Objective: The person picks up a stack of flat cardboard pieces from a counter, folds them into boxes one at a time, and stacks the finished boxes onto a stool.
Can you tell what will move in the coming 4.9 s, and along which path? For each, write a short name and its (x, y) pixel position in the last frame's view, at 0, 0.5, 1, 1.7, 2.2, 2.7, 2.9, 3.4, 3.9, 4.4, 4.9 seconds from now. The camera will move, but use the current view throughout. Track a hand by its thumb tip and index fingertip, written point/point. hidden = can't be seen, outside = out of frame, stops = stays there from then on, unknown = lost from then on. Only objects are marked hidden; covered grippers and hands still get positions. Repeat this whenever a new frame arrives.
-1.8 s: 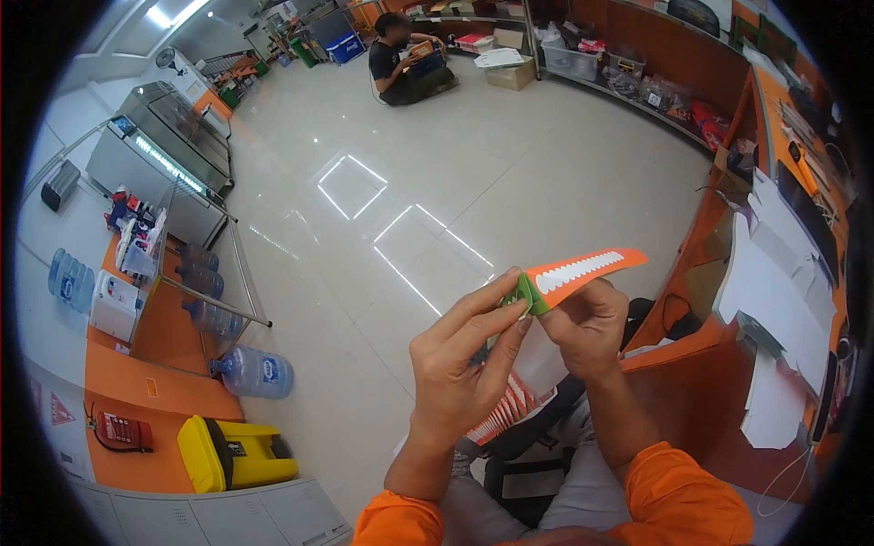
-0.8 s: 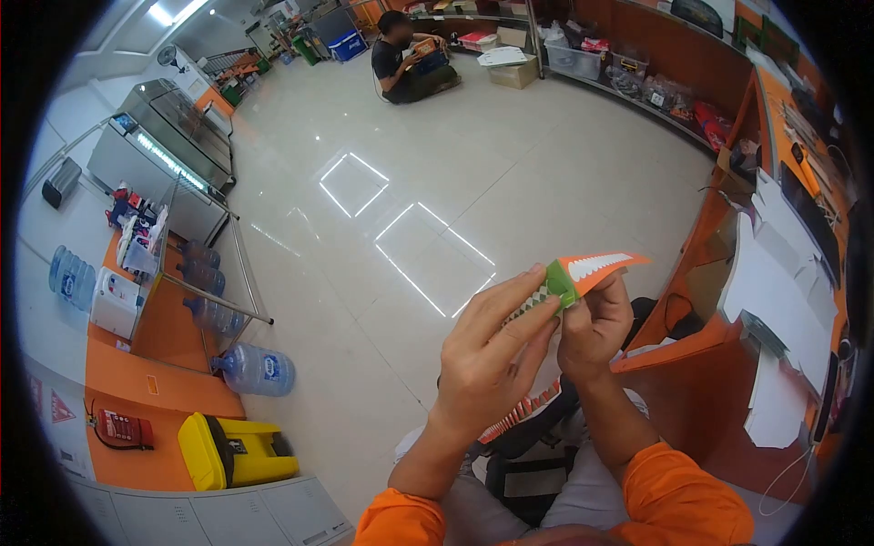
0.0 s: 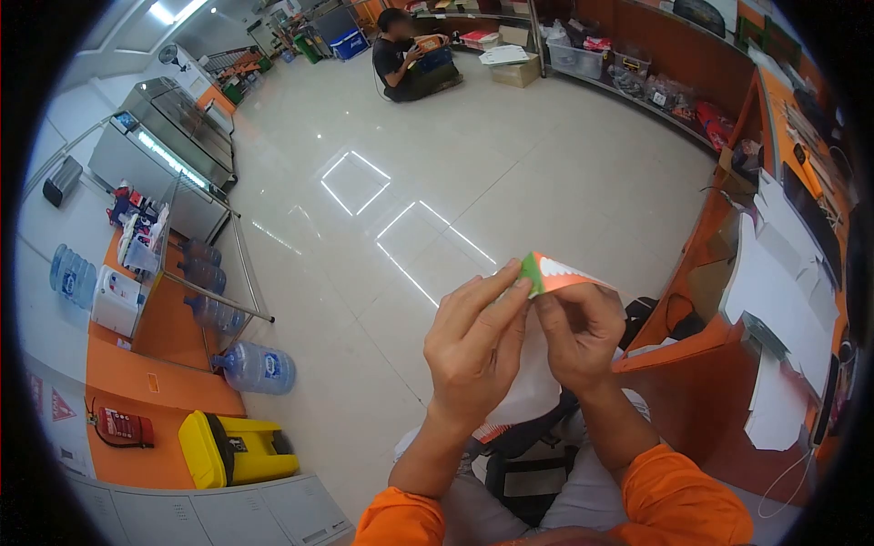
orange, green and white cardboard box: (538, 334) (502, 336) (509, 325) (496, 325) (503, 323) (500, 319) (501, 332) (496, 330) (502, 346) (504, 349) (508, 340)
left hand: (520, 303)/(524, 279) (431, 270)/(427, 263) (449, 297)/(441, 294) (492, 298)/(489, 290) (505, 301)/(504, 291) (507, 315)/(507, 301) (510, 320)/(509, 303) (510, 322)/(508, 301) (519, 328)/(518, 310) (523, 321)/(525, 300) (518, 318)/(518, 299)
right hand: (539, 302)/(540, 283) (529, 351)/(536, 319) (544, 282)/(546, 266) (530, 302)/(524, 287) (527, 314)/(523, 300) (533, 306)/(527, 296) (533, 308)/(529, 296) (527, 313)/(528, 304) (537, 312)/(544, 311) (544, 307)/(549, 304) (539, 314)/(542, 304)

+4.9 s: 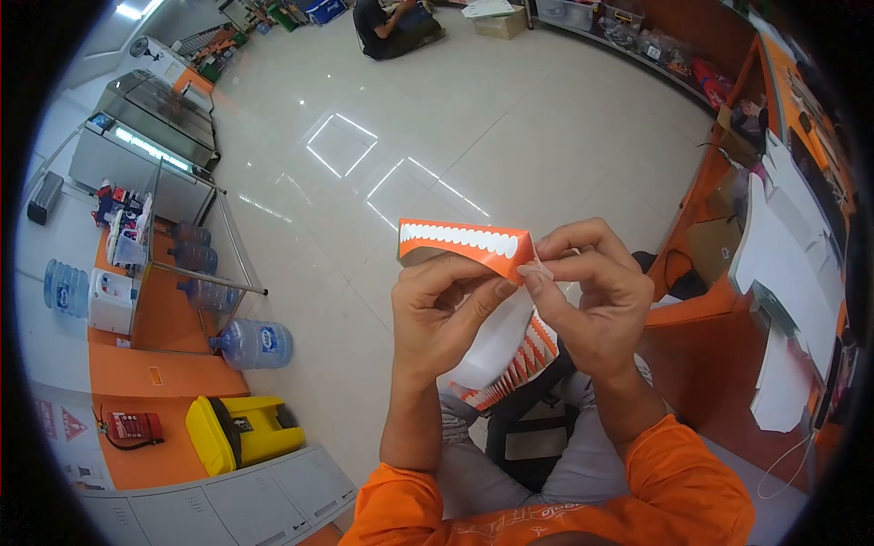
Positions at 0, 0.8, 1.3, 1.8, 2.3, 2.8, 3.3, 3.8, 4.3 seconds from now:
orange, green and white cardboard box: (494, 311) (499, 308) (497, 276) (502, 301) (505, 306) (507, 309) (499, 297) (494, 313) (496, 290)
left hand: (505, 285)/(504, 263) (509, 290)/(509, 272) (502, 280)/(499, 261) (500, 283)/(500, 259) (505, 290)/(512, 249) (504, 282)/(510, 254) (500, 270)/(496, 260) (498, 281)/(498, 266) (492, 269)/(496, 255)
right hand: (530, 280)/(533, 269) (527, 283)/(535, 279) (519, 274)/(535, 269) (524, 272)/(536, 266) (519, 279)/(547, 276) (521, 274)/(543, 269) (523, 264)/(518, 249) (531, 283)/(524, 262) (528, 279)/(527, 254)

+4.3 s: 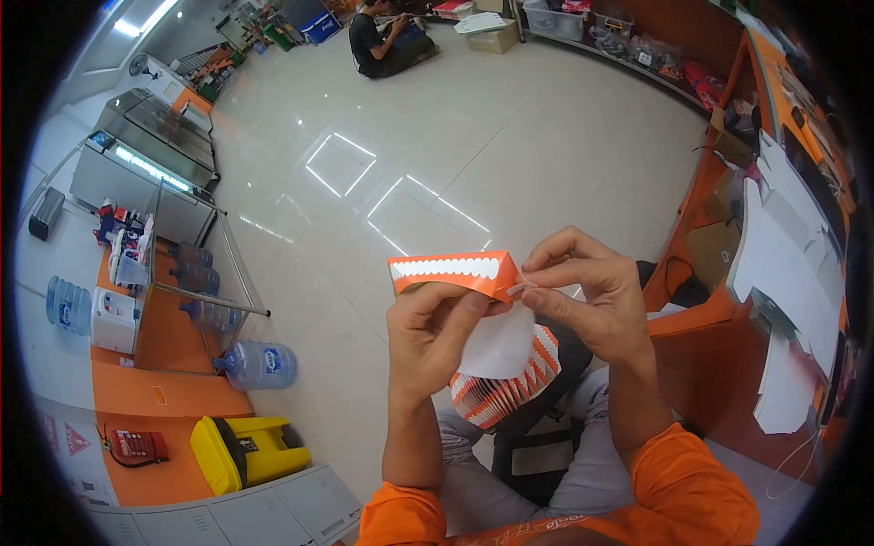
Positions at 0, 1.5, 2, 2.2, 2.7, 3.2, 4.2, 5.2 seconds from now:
orange, green and white cardboard box: (492, 317) (505, 324) (504, 331) (500, 318) (475, 290) (494, 313) (492, 305) (494, 303)
left hand: (488, 295)/(490, 282) (504, 303)/(508, 287) (503, 302)/(499, 275) (495, 294)/(493, 266) (489, 292)/(492, 266) (496, 296)/(488, 268) (481, 297)/(481, 286) (488, 291)/(487, 281)
right hand: (522, 305)/(520, 280) (533, 306)/(535, 290) (521, 313)/(520, 290) (517, 307)/(516, 282) (513, 309)/(508, 285) (515, 306)/(511, 270) (498, 318)/(503, 261) (494, 301)/(502, 247)

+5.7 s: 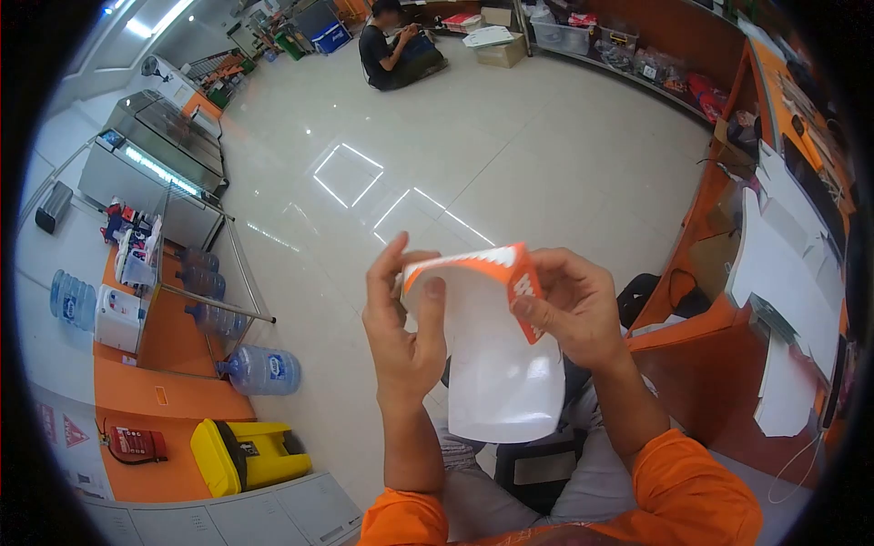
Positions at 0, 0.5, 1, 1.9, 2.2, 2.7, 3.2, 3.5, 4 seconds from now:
orange, green and white cardboard box: (497, 341) (502, 363) (515, 365) (528, 369) (528, 362) (584, 471) (616, 498) (633, 413) (531, 352)
left hand: (433, 282)/(403, 242) (447, 310)/(464, 270) (461, 300)/(469, 273) (481, 289)/(472, 322) (483, 297)/(480, 327) (578, 468)/(562, 474) (627, 500)/(615, 504) (627, 465)/(610, 450) (471, 373)/(464, 355)
right hand: (521, 299)/(516, 262) (525, 310)/(520, 277) (519, 299)/(526, 289) (567, 268)/(568, 291) (577, 271)/(569, 299) (665, 426)/(639, 427) outside/(619, 472) (581, 472)/(591, 417) (533, 415)/(519, 355)

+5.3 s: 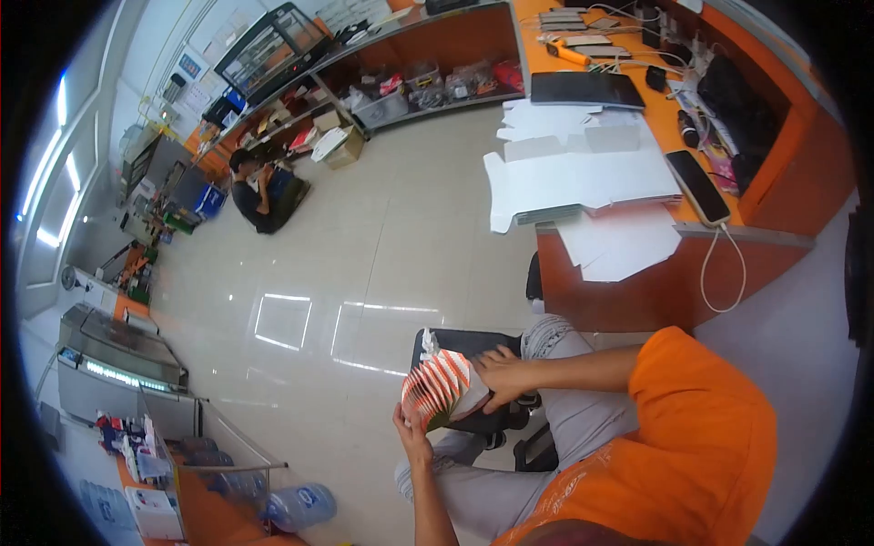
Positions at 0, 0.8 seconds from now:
left hand: (409, 412)/(399, 405) (379, 470)/(364, 461)
right hand: (483, 413)/(467, 373) (629, 189)/(634, 192)

